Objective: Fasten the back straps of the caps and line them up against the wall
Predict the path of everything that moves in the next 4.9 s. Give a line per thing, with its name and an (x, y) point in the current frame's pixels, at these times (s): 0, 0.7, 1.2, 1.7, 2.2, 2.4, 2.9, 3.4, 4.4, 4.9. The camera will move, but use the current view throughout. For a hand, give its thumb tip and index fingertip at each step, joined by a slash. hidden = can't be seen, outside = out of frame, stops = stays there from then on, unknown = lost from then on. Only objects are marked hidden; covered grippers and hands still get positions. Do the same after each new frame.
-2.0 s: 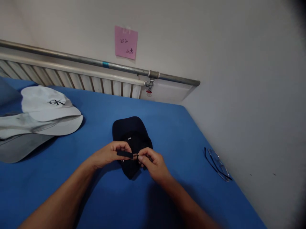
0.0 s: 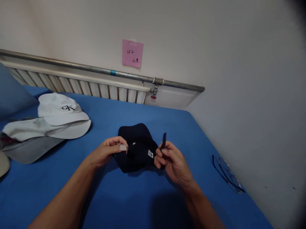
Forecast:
left hand: (126, 147)/(126, 148) (130, 152)/(130, 151) (130, 155)/(130, 154) (133, 156)/(133, 154) (133, 157)/(133, 154) (133, 159)/(134, 156) (131, 161)/(132, 155) (131, 158)/(131, 157) (132, 166)/(127, 168) (132, 165)/(126, 166)
right hand: (160, 149)/(160, 148) (140, 157)/(141, 159) (137, 161)/(138, 163) (137, 162)/(138, 164) (138, 162)/(137, 163) (138, 162)/(139, 160) (139, 162)/(140, 160) (142, 162)/(141, 160) (134, 171)/(132, 168) (137, 170)/(135, 168)

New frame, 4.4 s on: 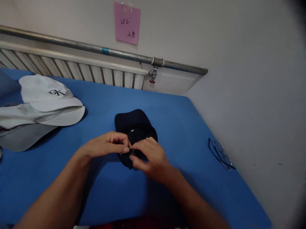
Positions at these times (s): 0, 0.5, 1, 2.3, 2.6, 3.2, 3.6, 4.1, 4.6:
dark navy baseball cap: (135, 135) (135, 135) (134, 135) (134, 136) (134, 135) (134, 134) (134, 134) (133, 135) (129, 137)
left hand: (130, 150)/(124, 152) (130, 148)/(123, 150) (133, 149)/(131, 153) (129, 147)/(128, 145) (128, 146)/(125, 142) (130, 146)/(124, 147) (129, 141)/(128, 142) (123, 145)/(125, 143) (126, 147)/(135, 143)
right hand: (132, 155)/(130, 151) (135, 153)/(133, 152) (133, 154)/(128, 150) (133, 150)/(138, 154) (134, 148)/(138, 153) (136, 145)/(138, 152) (142, 138)/(143, 146) (142, 138)/(142, 146) (144, 139)/(145, 147)

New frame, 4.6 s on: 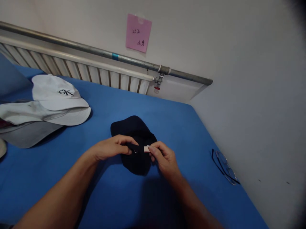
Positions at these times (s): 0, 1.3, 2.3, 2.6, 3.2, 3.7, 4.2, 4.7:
left hand: (131, 153)/(140, 149) (133, 149)/(137, 141) (136, 150)/(138, 141) (137, 150)/(139, 142) (136, 147)/(138, 139) (136, 146)/(136, 141) (136, 144)/(136, 142) (140, 151)/(142, 145)
right hand: (150, 146)/(150, 154) (140, 147)/(137, 146) (145, 150)/(142, 157) (144, 151)/(141, 158) (143, 149)/(141, 150) (143, 148)/(143, 145) (141, 150)/(142, 145) (142, 148)/(140, 148)

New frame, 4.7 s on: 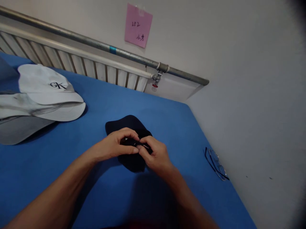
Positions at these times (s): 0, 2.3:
dark navy baseball cap: (131, 140) (151, 142)
right hand: (140, 146)/(137, 146) (164, 145)/(160, 134)

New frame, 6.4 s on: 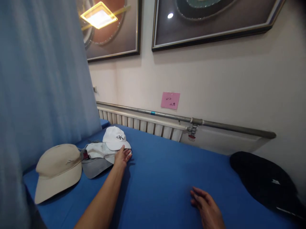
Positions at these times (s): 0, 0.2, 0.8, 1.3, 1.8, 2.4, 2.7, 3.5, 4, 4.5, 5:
white CK baseball cap: (116, 138) (119, 136) (203, 204) (178, 184) (183, 200) (181, 196) (178, 199) (166, 193) (168, 193) stops
left hand: (124, 146)/(126, 146) (125, 140)/(127, 141) (164, 166)/(163, 162) (164, 170)/(165, 159) (179, 196)/(175, 196) (164, 187)/(161, 190) (164, 195)/(162, 196) (161, 193)/(161, 196) (161, 190)/(159, 191) (160, 192)/(158, 193) (161, 192)/(159, 195)
right hand: (193, 191)/(193, 188) (195, 191)/(193, 188) (219, 191)/(209, 190) (197, 197)/(194, 186) (203, 204)/(197, 193) outside/(219, 220) outside (181, 194)/(181, 202) (179, 200)/(180, 208) (177, 203)/(176, 208) (176, 203)/(176, 209)

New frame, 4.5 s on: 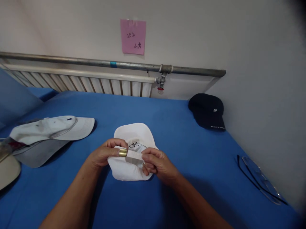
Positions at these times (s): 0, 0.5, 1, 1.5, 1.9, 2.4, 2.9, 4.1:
left hand: (124, 153)/(124, 154) (125, 153)/(125, 155) (127, 153)/(125, 155) (131, 155)/(130, 156) (132, 155)/(130, 154) (133, 157)/(131, 155) (128, 153)/(126, 155) (132, 155)/(129, 156)
right hand: (142, 155)/(143, 158) (141, 156)/(142, 159) (140, 156)/(141, 159) (138, 158)/(139, 160) (140, 157)/(140, 161) (140, 158)/(141, 160) (158, 144)/(154, 143) (152, 158)/(149, 156)

